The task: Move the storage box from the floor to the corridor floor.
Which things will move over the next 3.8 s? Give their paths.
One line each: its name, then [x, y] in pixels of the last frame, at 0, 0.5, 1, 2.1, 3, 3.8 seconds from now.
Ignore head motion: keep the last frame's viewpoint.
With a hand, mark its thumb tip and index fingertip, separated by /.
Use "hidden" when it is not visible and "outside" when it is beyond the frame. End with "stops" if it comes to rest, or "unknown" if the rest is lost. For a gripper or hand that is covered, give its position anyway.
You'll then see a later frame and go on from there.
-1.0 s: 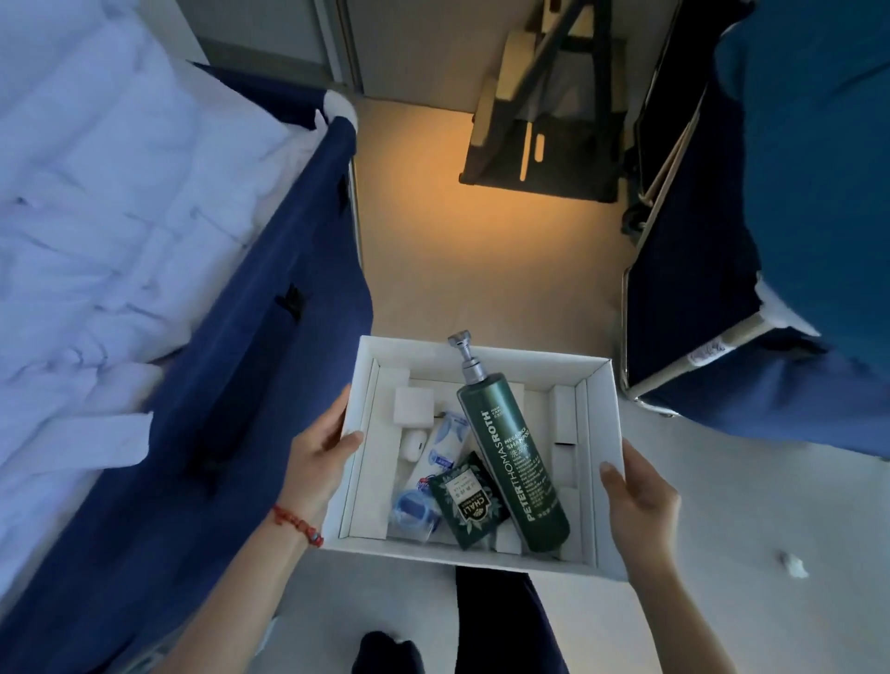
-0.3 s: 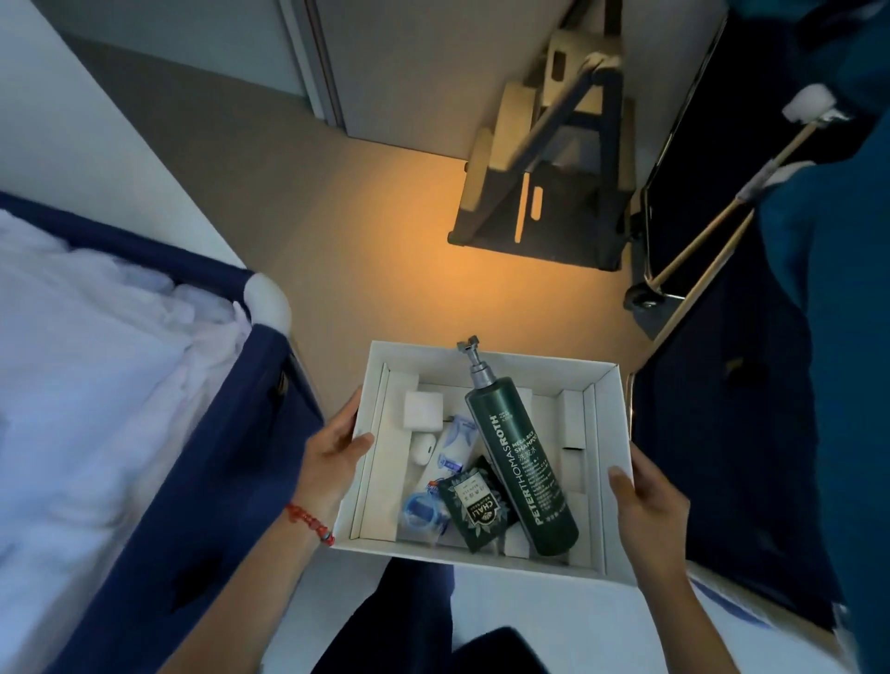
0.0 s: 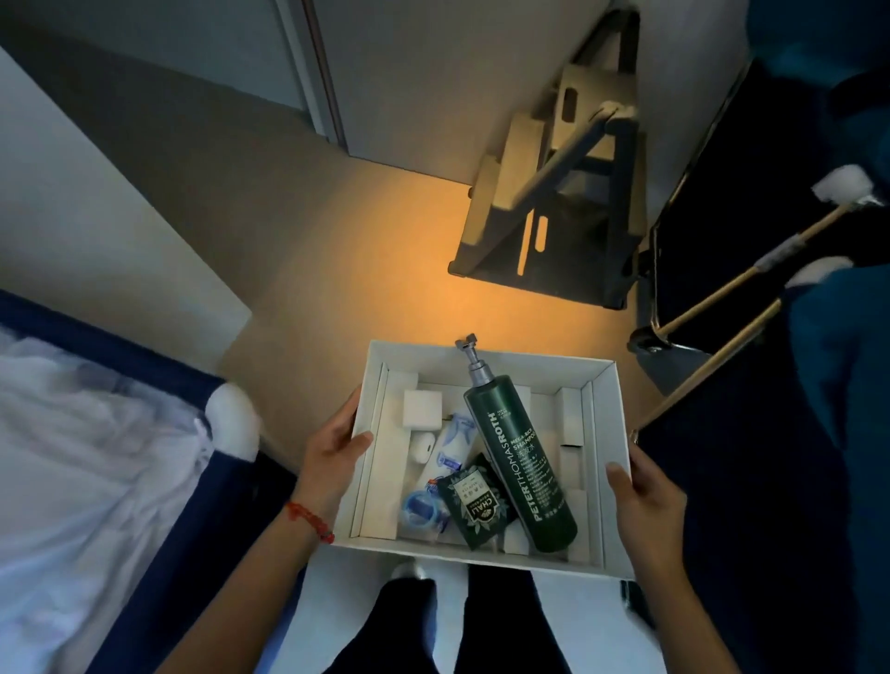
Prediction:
white storage box with toiletries: [487, 456] [452, 272] [321, 231] [242, 286] [247, 344] [236, 339]
left hand: [372, 433]/[368, 384] [358, 302]/[330, 266] [244, 279]/[212, 265] [205, 330]/[176, 326] [223, 380]/[205, 378] [223, 371]/[207, 378]
right hand: [606, 464]/[611, 428] [540, 240]/[531, 216] [389, 181]/[381, 166] [278, 248]/[266, 239] [269, 310]/[257, 304] [257, 306]/[256, 299]

